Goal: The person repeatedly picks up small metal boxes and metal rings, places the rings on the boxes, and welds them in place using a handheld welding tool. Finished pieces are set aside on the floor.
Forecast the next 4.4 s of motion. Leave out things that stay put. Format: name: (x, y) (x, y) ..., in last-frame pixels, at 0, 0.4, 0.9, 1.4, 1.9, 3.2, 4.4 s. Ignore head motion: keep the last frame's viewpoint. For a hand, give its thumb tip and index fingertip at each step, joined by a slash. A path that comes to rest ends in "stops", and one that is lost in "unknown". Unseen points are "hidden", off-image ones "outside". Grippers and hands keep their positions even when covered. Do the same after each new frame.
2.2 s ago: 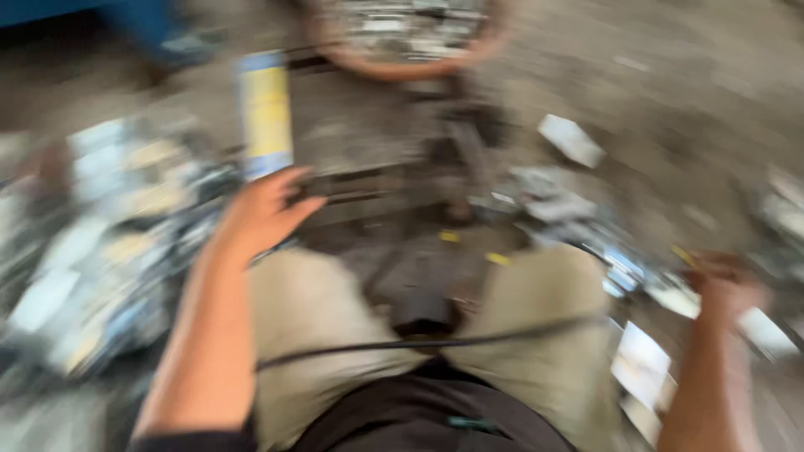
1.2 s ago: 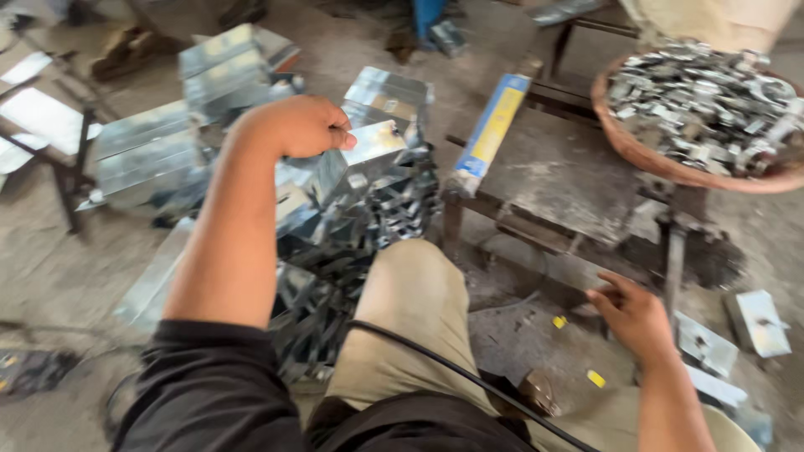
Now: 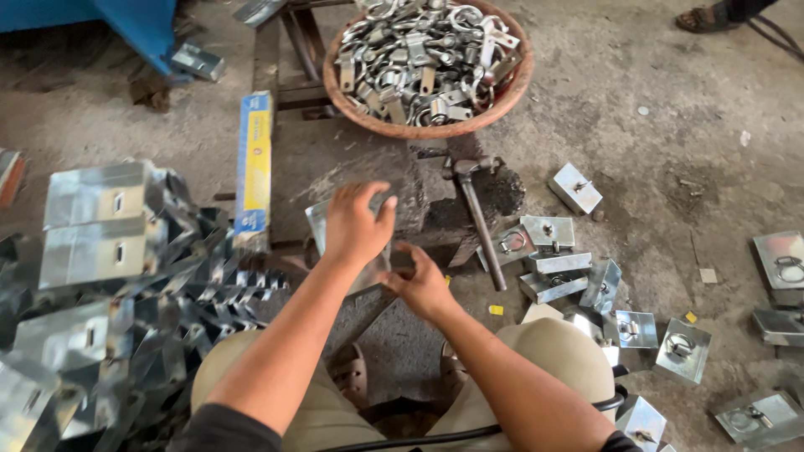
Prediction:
slotted metal box: (345, 245) (338, 247) (338, 247) (338, 247) (342, 257) (365, 243) (319, 204)
metal ring with tab: hidden hidden (421, 148) (390, 240) (365, 229) (374, 224) (332, 200)
hammer: (477, 216) (477, 216) (477, 216) (477, 216) (482, 206) (423, 210) (436, 216)
left hand: (391, 201)/(386, 188) (507, 122)/(472, 113) (418, 149)/(408, 148) (381, 212)/(385, 218) (359, 207)/(362, 202) (370, 211)/(352, 197) (337, 214)/(331, 204)
right hand: (383, 276)/(397, 247) (388, 271)/(398, 244) (432, 239)/(474, 201) (407, 271)/(415, 256) (496, 245)/(512, 222) (483, 257)/(503, 234) (480, 252)/(495, 228)

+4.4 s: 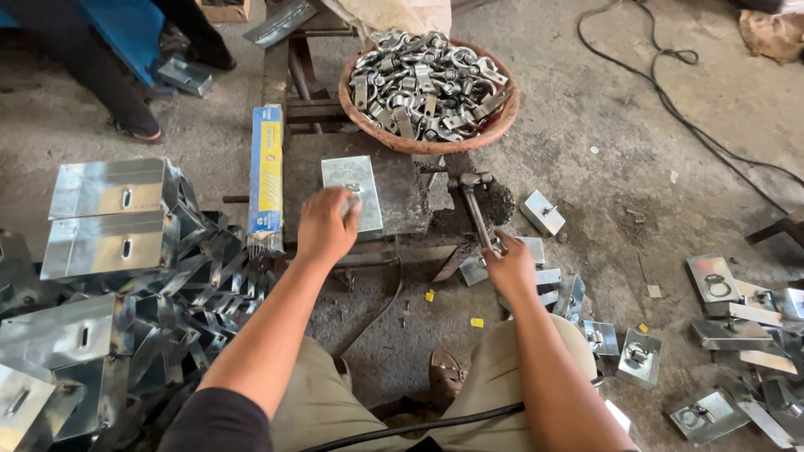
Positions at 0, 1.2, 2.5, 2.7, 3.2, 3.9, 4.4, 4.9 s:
slotted metal box: (353, 193) (322, 212) (356, 187) (356, 189) (361, 188) (360, 183) stops
welding electrode holder: hidden (564, 294) (429, 212) (423, 210) (420, 210) (418, 215) (411, 217) (412, 217)
left hand: (357, 207)/(351, 197) (394, 182)/(391, 178) (344, 179)/(342, 176) (345, 182)/(344, 179) (345, 179)/(346, 179) (345, 174)/(341, 172) stops
right hand: (486, 251)/(499, 229) (565, 310)/(572, 290) (441, 225)/(441, 215) (423, 230)/(431, 215) (417, 234)/(429, 216) (409, 240)/(428, 216) (401, 245)/(422, 217) (399, 245)/(421, 215)

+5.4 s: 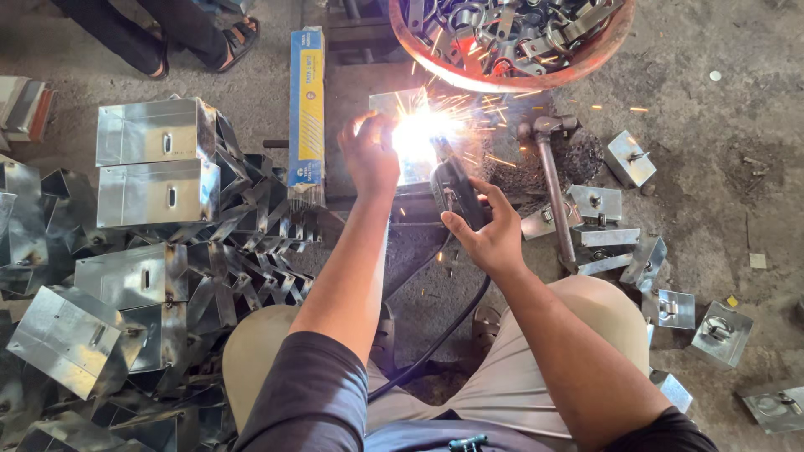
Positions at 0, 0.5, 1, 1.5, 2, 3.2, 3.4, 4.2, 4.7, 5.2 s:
slotted metal box: (402, 137) (401, 139) (400, 137) (397, 137) (393, 145) (387, 162) (395, 147) (408, 175) stops
metal ring with tab: (403, 135) (403, 135) (403, 133) (400, 136) (397, 140) (380, 192) (388, 174) (412, 175) (411, 172) hidden
welding electrode holder: (457, 185) (466, 173) (455, 178) (454, 180) (479, 171) (547, 209) (552, 203) (466, 208) stops
left hand: (389, 127)/(389, 124) (389, 128)/(386, 128) (389, 128)/(376, 125) (388, 128)/(371, 125) (383, 126)/(364, 129) (339, 215)/(413, 207) (344, 185)/(384, 175) (361, 218)/(361, 146) (362, 216)/(358, 153) (363, 212)/(359, 145)
right hand: (444, 214)/(469, 179) (454, 207)/(479, 176) (446, 210)/(471, 179) (442, 207)/(467, 174) (487, 190)/(492, 165) (566, 209)/(537, 207) (557, 221)/(538, 209) (457, 245)/(483, 207) (457, 243)/(474, 208) (453, 244)/(476, 204)

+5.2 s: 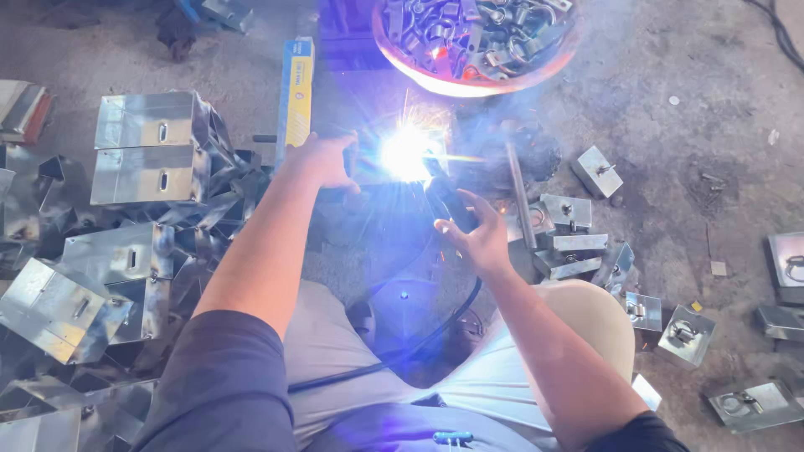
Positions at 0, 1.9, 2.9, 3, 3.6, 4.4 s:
welding electrode holder: (448, 198) (518, 206) (335, 182) (324, 179) (320, 192) (331, 195)
left hand: (354, 197)/(352, 135) (362, 204)/(342, 139) (456, 309)/(465, 280) (457, 309)/(468, 283) (459, 308)/(470, 283) (458, 307)/(463, 284)
right hand: (438, 225)/(459, 191) (488, 198)/(481, 192) (432, 244)/(427, 205) stops

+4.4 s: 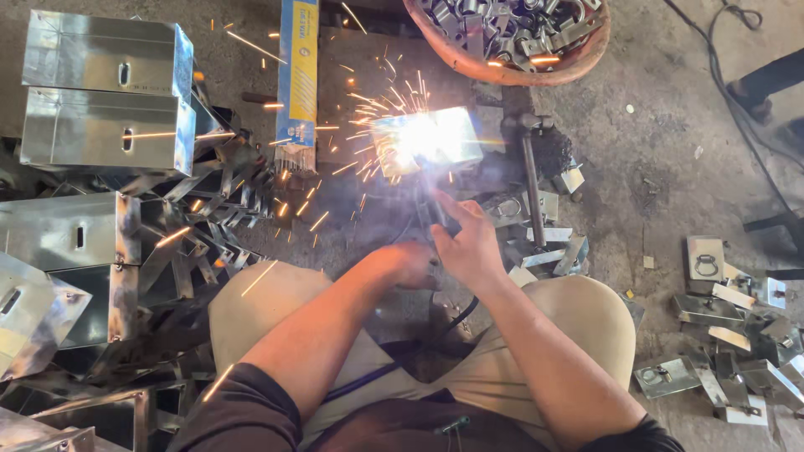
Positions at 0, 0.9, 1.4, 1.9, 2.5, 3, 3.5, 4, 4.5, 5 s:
slotted metal box: (426, 141) (426, 141) (426, 141) (437, 159) outside hidden hidden hidden hidden hidden
metal ring with tab: (433, 137) (433, 137) (433, 137) (447, 159) outside hidden hidden hidden hidden hidden
welding electrode holder: (433, 201) (639, 158) (659, 324) (624, 364) (627, 354) stops
slotted metal box: (18, 308) (18, 308) (18, 308) (18, 308) (18, 308) (18, 308) (18, 308) (18, 308) outside (427, 156)
left hand: (437, 290)/(438, 266) (438, 258)/(439, 215) (336, 182)/(323, 102) (420, 205)/(457, 142) (748, 387)/outside (350, 164)/(322, 139) (180, 81)/(134, 48) outside (13, 115)/(13, 133) (395, 137)/(381, 144)
right hand: (435, 228)/(434, 187) (622, 198)/(614, 155) (640, 328)/(614, 320) (583, 346)/(564, 361) (578, 380)/(571, 391) (660, 305)/(649, 313) (562, 185)/(558, 194) (474, 160)/(476, 163) (456, 169)/(455, 172) (464, 196)/(463, 200)

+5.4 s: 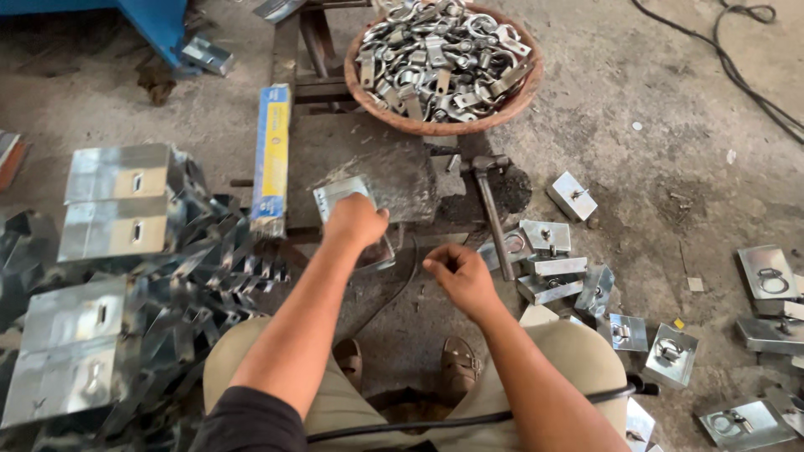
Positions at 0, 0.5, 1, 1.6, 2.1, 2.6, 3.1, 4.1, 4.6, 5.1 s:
hammer: (490, 211) (490, 211) (490, 211) (490, 211) (490, 199) (590, 252) (428, 216) (480, 216) (490, 220) (479, 217)
slotted metal box: (353, 223) (342, 210) (342, 210) (342, 210) (363, 228) (361, 231) (360, 232) (351, 206) (354, 195) (352, 188)
metal ring with tab: hidden hidden hidden (377, 227) (361, 202) (363, 198) (363, 207) (360, 199) (359, 190) (356, 176)
left hand: (386, 210)/(363, 211) (509, 105)/(484, 98) (497, 118)/(467, 101) (375, 204)/(374, 207) (361, 178)/(353, 178) (362, 178)/(356, 178) (363, 185)/(357, 177) (350, 193)/(341, 192) (363, 206)/(353, 187) (357, 171)/(353, 166)
right hand: (427, 266)/(431, 264) (408, 271)/(410, 266) (413, 263)/(416, 259) (433, 254)/(449, 221) (496, 242)/(509, 221) (521, 271)/(536, 239) (446, 286)/(455, 263) (503, 256)/(515, 234) (502, 248)/(516, 228) (628, 349)/(639, 348)

